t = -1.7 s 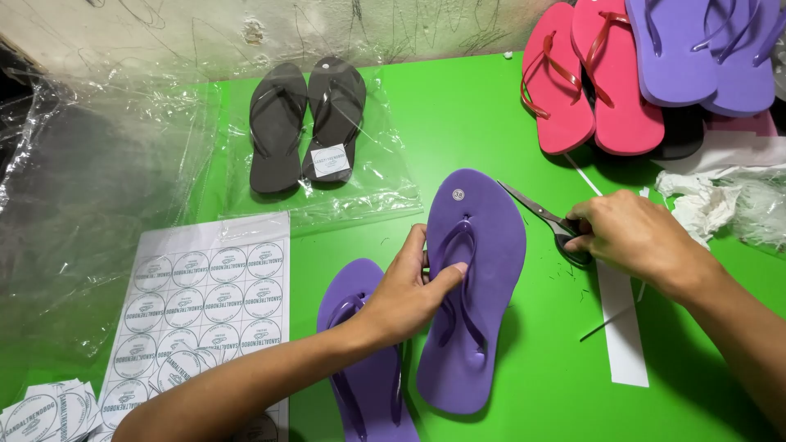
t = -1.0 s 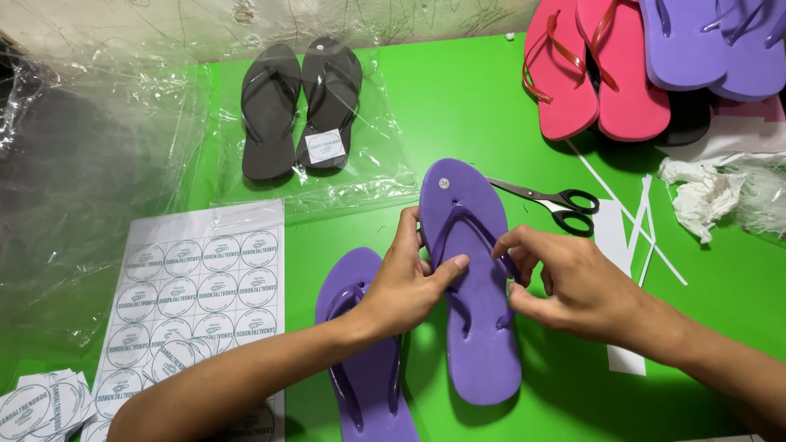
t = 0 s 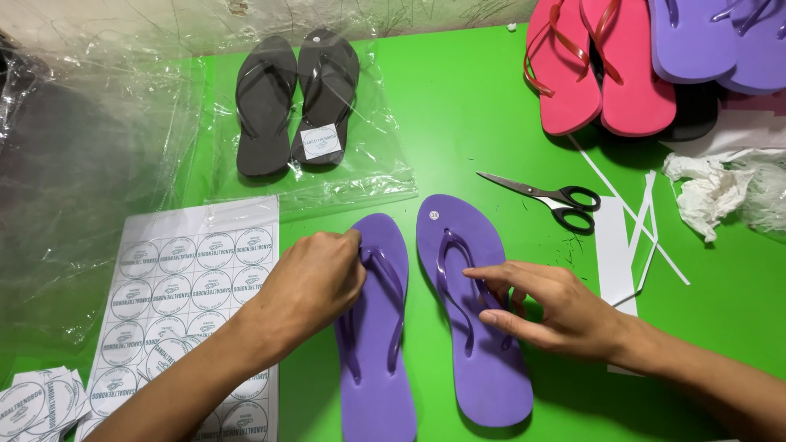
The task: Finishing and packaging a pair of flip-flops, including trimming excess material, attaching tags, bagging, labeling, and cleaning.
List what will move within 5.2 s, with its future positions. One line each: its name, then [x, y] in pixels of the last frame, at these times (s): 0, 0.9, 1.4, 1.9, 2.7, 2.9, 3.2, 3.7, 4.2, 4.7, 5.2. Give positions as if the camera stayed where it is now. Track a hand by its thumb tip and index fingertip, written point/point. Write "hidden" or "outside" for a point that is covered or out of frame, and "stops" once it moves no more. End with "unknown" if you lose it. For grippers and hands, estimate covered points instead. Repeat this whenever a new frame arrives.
plain purple flip-flop: [373, 333] [396, 312] [388, 312] stops
thin clear plastic tag fastener: hidden hidden hidden hidden hidden hidden [635, 179] [504, 300] [485, 327] [456, 288] [453, 310]
left hand: [347, 260]/[340, 274] [429, 297]/[436, 264] [429, 295]/[433, 266] [429, 291]/[434, 266] [429, 293]/[434, 268] [429, 294]/[434, 268] [431, 294]/[434, 267] [449, 322]/[477, 314] [469, 380]/[479, 377] [432, 307]/[435, 300] [425, 284]/[432, 278]
right hand: [485, 319]/[465, 274] [757, 172]/[770, 156] unknown

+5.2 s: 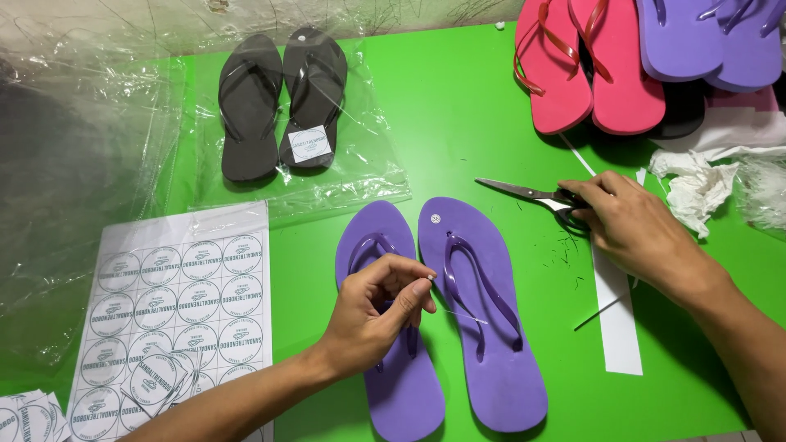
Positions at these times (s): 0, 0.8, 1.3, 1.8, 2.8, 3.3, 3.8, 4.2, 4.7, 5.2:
black-handled scissors: [544, 198] [561, 192] [540, 202] [556, 193] [589, 199] [579, 200] [556, 223] [538, 225] [537, 229] [540, 233]
thin clear plastic tag fastener: [456, 313] [449, 312] [450, 281] hidden hidden hidden [495, 210] [485, 207] [485, 216] [493, 219]
left hand: [426, 287]/[433, 280] [429, 286]/[434, 281] [436, 290]/[451, 258] [437, 184]/[516, 145] [454, 197]/[562, 174] [486, 214]/[517, 194] [489, 213]/[491, 202] [475, 201]/[473, 191] [481, 205]/[473, 194] [482, 208]/[478, 198]
right hand: [578, 218]/[564, 180] [550, 251]/[594, 171] [556, 241]/[582, 176] [572, 235]/[602, 172] [661, 213]/[554, 232] [639, 224]/[542, 226] [550, 273]/[546, 217] [538, 272]/[552, 210] [539, 263]/[564, 216] [536, 261]/[561, 218]

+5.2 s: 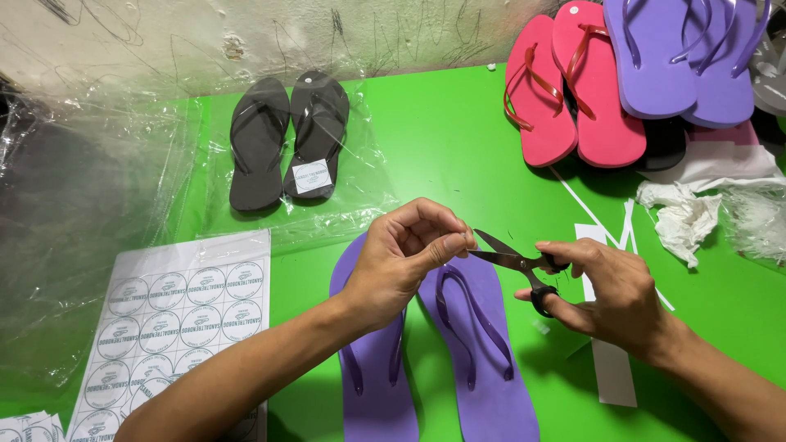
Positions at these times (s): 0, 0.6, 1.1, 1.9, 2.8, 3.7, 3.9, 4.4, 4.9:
black-handled scissors: [524, 265] [523, 266] [523, 268] [528, 264] [531, 263] [548, 257] [536, 266] [546, 263] [550, 265]
thin clear plastic tag fastener: [474, 252] [471, 246] [470, 245] [471, 244] [471, 249] [479, 248] [476, 248] [484, 263] [482, 270]
left hand: [464, 242]/[460, 233] [465, 246]/[462, 235] [465, 249]/[462, 238] [464, 243]/[465, 235] [466, 249]/[469, 242] [472, 259]/[475, 237] [471, 254]/[474, 241] [471, 269]/[476, 256] [471, 279]/[480, 264]
right hand: [525, 292]/[545, 250] [527, 291]/[550, 257] [531, 295]/[549, 260] [536, 285]/[555, 256] [541, 277]/[558, 254] [548, 268]/[572, 248] [559, 273]/[566, 256] [569, 270]/[579, 248] [580, 269]/[582, 251]

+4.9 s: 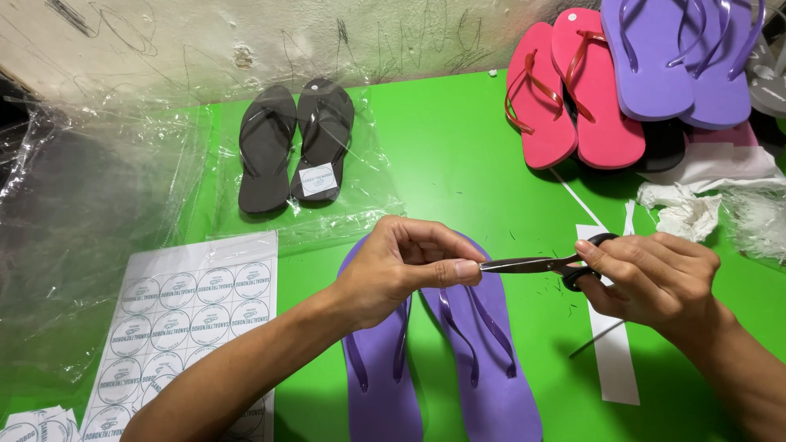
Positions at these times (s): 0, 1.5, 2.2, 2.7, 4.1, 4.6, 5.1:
thin clear plastic tag fastener: [483, 266] [479, 269] [477, 267] [471, 250] [468, 242] stops
left hand: [472, 275]/[481, 261] [470, 273]/[476, 265] [471, 272]/[476, 263] [471, 260]/[469, 245] [462, 245]/[461, 241] [456, 242]/[456, 242] [453, 241]/[454, 241]
right hand: [579, 268]/[581, 249] [579, 266]/[581, 246] [581, 263]/[578, 246] [574, 259]/[580, 236] [578, 259]/[579, 244] [556, 279]/[573, 251] [559, 279]/[567, 253]

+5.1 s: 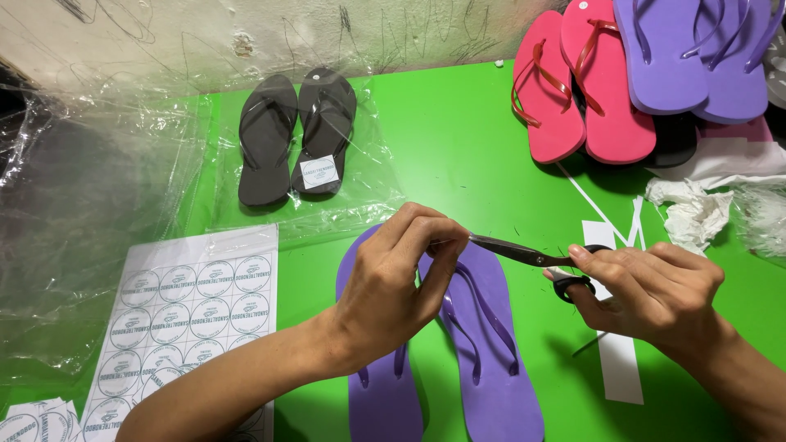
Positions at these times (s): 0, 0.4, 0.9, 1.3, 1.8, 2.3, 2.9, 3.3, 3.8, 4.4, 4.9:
black-handled scissors: [542, 259] [544, 261] [547, 262] [547, 262] [545, 262] [543, 262] [545, 260] [560, 243] [549, 263] stops
thin clear plastic tag fastener: [469, 236] [471, 237] [473, 238] [474, 237] [473, 238] [474, 240] [472, 239] [474, 236] [479, 244] [479, 245] [478, 253]
left hand: [457, 238]/[459, 238] [460, 240]/[459, 237] [462, 239]/[452, 235] [462, 241]/[459, 236] [462, 242]/[458, 239] [464, 245]/[460, 243] [464, 244]/[459, 243] [467, 240]/[462, 240] [473, 248]/[469, 252] [470, 247]/[469, 247] [461, 243]/[470, 247]
right hand: [565, 277]/[574, 250] [571, 271]/[580, 254] [566, 273]/[582, 252] [570, 275]/[582, 254] [565, 277]/[582, 253] [564, 283]/[579, 253] [577, 270]/[578, 251] [564, 252]/[591, 234] [571, 274]/[582, 250] [576, 271]/[585, 251] [574, 277]/[578, 252]

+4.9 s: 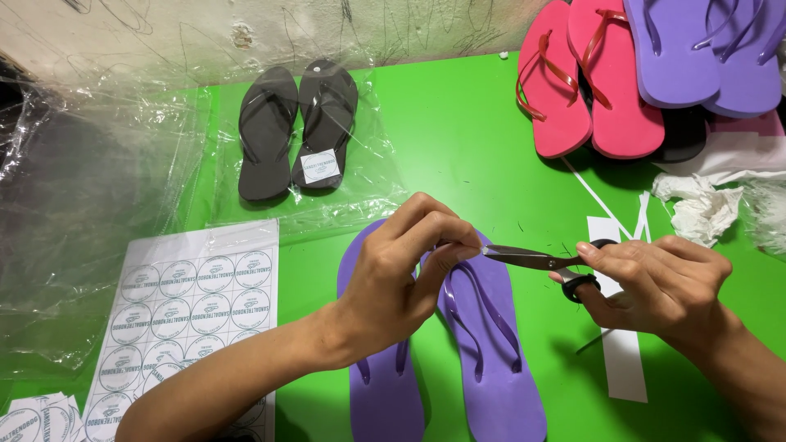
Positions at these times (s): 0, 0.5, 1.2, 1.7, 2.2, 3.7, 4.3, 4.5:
purple flip-flop with round size sticker: [485, 333] [485, 333] [485, 333] [485, 333] [485, 333] [479, 331] [481, 318] [482, 317]
black-handled scissors: [551, 263] [554, 263] [562, 221] [562, 236] [556, 241] stops
thin clear plastic tag fastener: [483, 249] [482, 254] [474, 222] [390, 219] [337, 271] [391, 304] [400, 307] [398, 307]
left hand: [465, 239]/[474, 243] [466, 240]/[477, 247] [465, 227]/[463, 218] [390, 230]/[391, 220] [339, 279]/[338, 275] [358, 363]/[376, 354] [362, 349]/[376, 353] [363, 347]/[375, 352]
right hand: [579, 273]/[584, 248] [586, 271]/[589, 252] [581, 250]/[585, 210] [591, 258]/[589, 239] [568, 227]/[570, 228] [473, 332]/[466, 323] [479, 317]/[459, 279] [482, 319]/[454, 265]

